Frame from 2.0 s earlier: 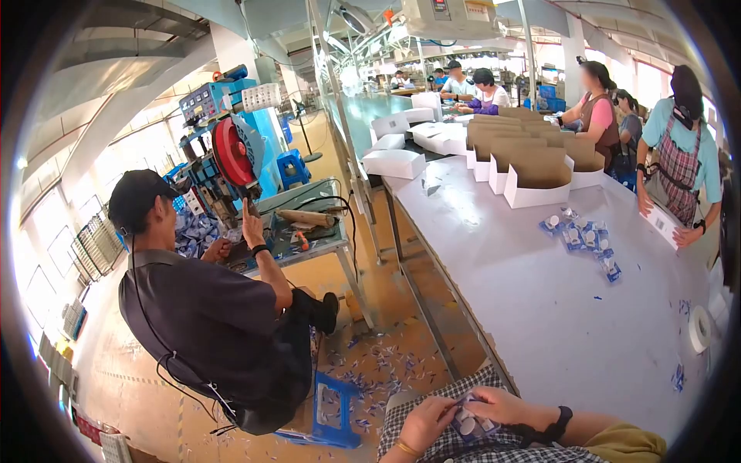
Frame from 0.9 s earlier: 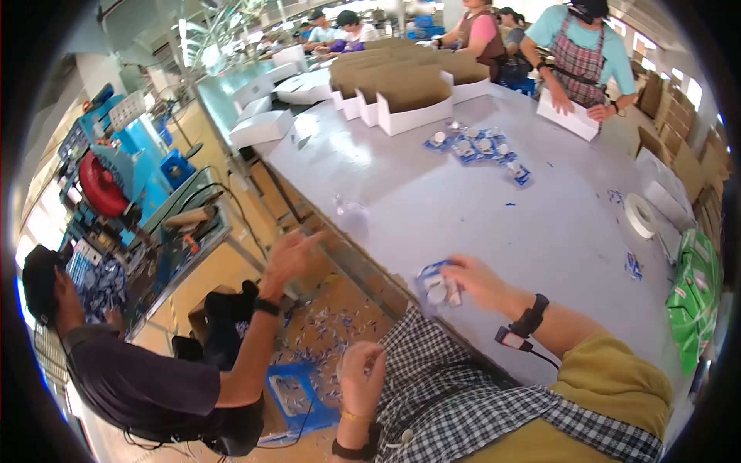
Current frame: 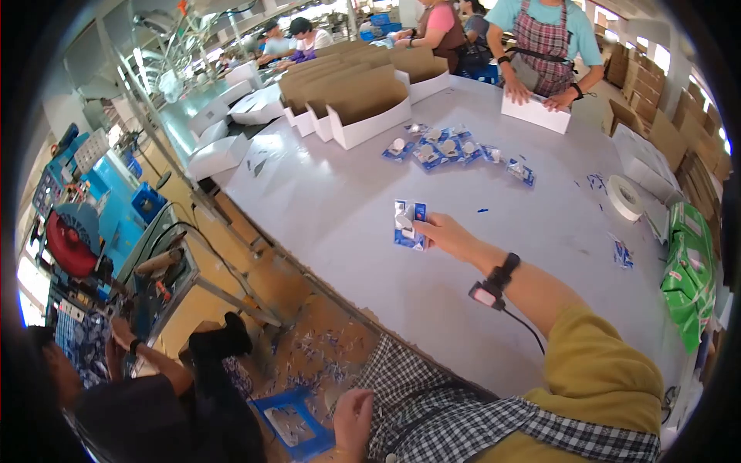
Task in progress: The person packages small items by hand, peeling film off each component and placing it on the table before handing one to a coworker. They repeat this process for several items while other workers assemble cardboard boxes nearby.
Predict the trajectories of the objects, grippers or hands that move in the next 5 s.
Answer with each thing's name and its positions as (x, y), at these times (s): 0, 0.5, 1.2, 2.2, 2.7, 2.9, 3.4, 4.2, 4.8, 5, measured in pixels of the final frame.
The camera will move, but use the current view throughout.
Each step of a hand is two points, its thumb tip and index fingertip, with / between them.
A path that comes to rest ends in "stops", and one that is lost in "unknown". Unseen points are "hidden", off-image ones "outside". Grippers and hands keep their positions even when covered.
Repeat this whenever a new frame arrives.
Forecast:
blue blister pack: (410, 225) (353, 354) (391, 411) (389, 404) (393, 403) (394, 404) (395, 405) (398, 406) (401, 406) (405, 404)
left hand: (370, 399)/(367, 393) (351, 373)/(344, 361) (374, 407)/(363, 399) (370, 403)/(363, 399) (373, 402)/(367, 399) (373, 402)/(368, 399) (376, 404)/(370, 399) (377, 404)/(371, 401) (381, 406)/(375, 402) (385, 407)/(381, 403)
right hand: (416, 233)/(412, 225) (373, 371)/(359, 359) (387, 398)/(384, 394) (379, 389)/(383, 386) (383, 388)/(387, 387) stops

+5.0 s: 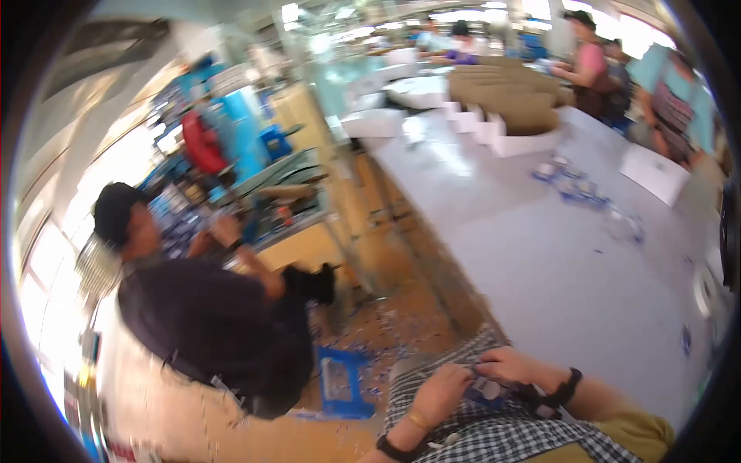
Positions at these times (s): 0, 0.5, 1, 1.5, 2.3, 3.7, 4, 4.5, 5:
blue blister pack: (486, 387) (552, 212) hidden hidden hidden hidden hidden hidden hidden
blue blister pack: (619, 226) (619, 226) (616, 219) (609, 214) (537, 325) (625, 218) (631, 195) stops
blue blister pack: hidden hidden hidden (563, 198) (563, 198) (563, 198) (563, 198) (564, 208) (489, 383)
left hand: (469, 383)/(469, 377) (443, 359)/(445, 351) (458, 367)/(459, 359) (462, 370)/(463, 362) (516, 330)/(514, 317) (453, 347)/(460, 334) (465, 363)/(470, 351) (455, 365)/(456, 359) (477, 382)/(470, 367)
right hand: (478, 367)/(480, 369) (573, 217)/(562, 222) (617, 240)/(613, 228) (603, 239)/(602, 234) (534, 308)/(528, 313) (618, 235)/(623, 225) (561, 214)/(568, 187) (555, 225)/(552, 216) (483, 373)/(475, 375)

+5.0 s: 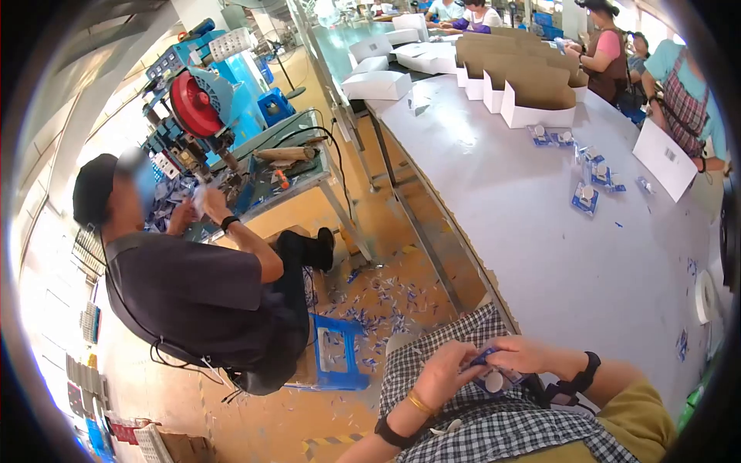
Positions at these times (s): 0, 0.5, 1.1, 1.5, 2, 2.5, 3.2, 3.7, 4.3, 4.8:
blue blister pack: (492, 368) (490, 369) (556, 250) (645, 198) (645, 198) (645, 198) (645, 198) hidden hidden hidden
blue blister pack: (585, 199) (585, 199) (585, 199) (585, 199) (579, 192) (547, 298) (533, 333) (620, 189) stops
blue blister pack: hidden hidden hidden hidden hidden hidden (587, 168) (587, 168) (571, 156) (473, 286)
left hand: (480, 367)/(475, 351) (474, 369)/(472, 362) (479, 368)/(490, 360) (438, 336)/(443, 318) (454, 348)/(458, 335) (489, 333)/(495, 321) (498, 344)/(500, 338) (463, 341)/(464, 337) (441, 333)/(443, 330) (450, 314)/(436, 293)
right hand: (487, 358)/(478, 358) (484, 354)/(482, 356) (576, 237)/(569, 239) (610, 219)/(611, 208) (588, 209)/(583, 205) (560, 286)/(556, 281) (550, 313)/(541, 314) (571, 198)/(572, 188) (566, 167)/(568, 157) (508, 294)/(493, 286)

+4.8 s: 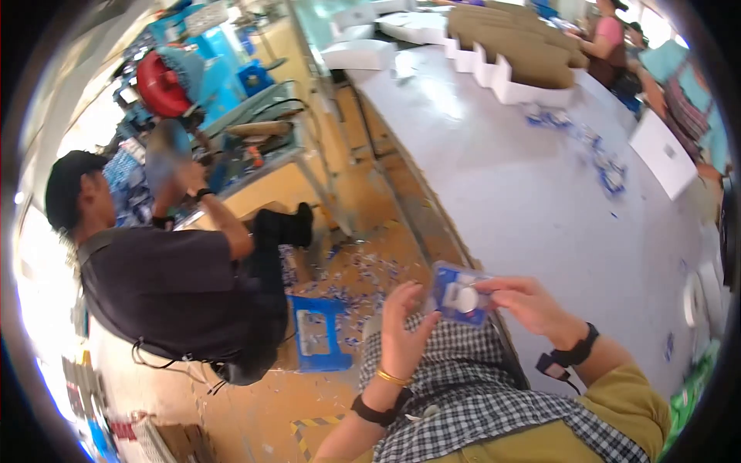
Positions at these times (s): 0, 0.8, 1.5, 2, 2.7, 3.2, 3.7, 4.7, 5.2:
blue blister pack: (460, 294) (587, 254) (641, 216) stops
blue blister pack: hidden hidden (566, 197) (545, 266) (509, 357) (601, 227) (607, 175) stops
left hand: (433, 312)/(417, 290) (431, 353)/(428, 335) (419, 347)/(416, 337) (442, 339)/(444, 332) (486, 355)/(489, 353) (432, 355)/(436, 356) outside (340, 149)/(355, 140) (379, 174)/(401, 171)
right hand: (497, 294)/(481, 284) (583, 266)/(575, 257) (568, 213)/(567, 183) (559, 263)/(555, 258) (507, 327)/(500, 332) (617, 250)/(610, 241) (585, 275)/(580, 267) (583, 277)/(579, 270) (565, 238)/(566, 215)

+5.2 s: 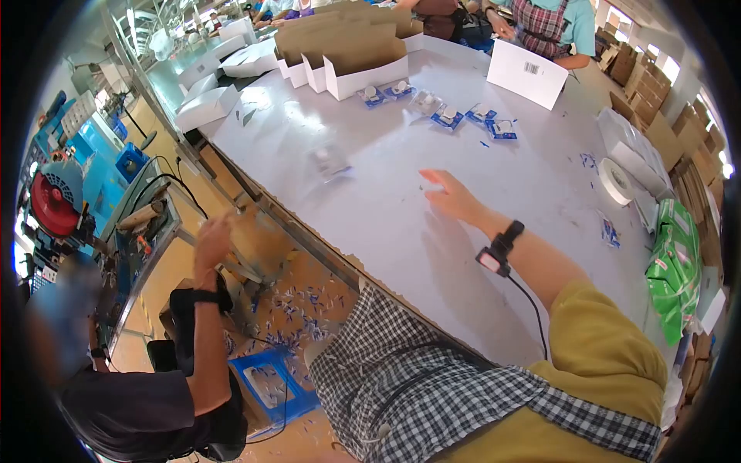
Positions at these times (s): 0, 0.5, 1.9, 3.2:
blue blister pack: hidden hidden (404, 330) (466, 154)
left hand: (227, 219)/(245, 207) outside/(192, 450) (384, 332)/(374, 326) (352, 353)/(351, 349)
right hand: (429, 194)/(423, 173) (445, 135)/(442, 118) (398, 325)/(386, 326) (471, 171)/(466, 168)

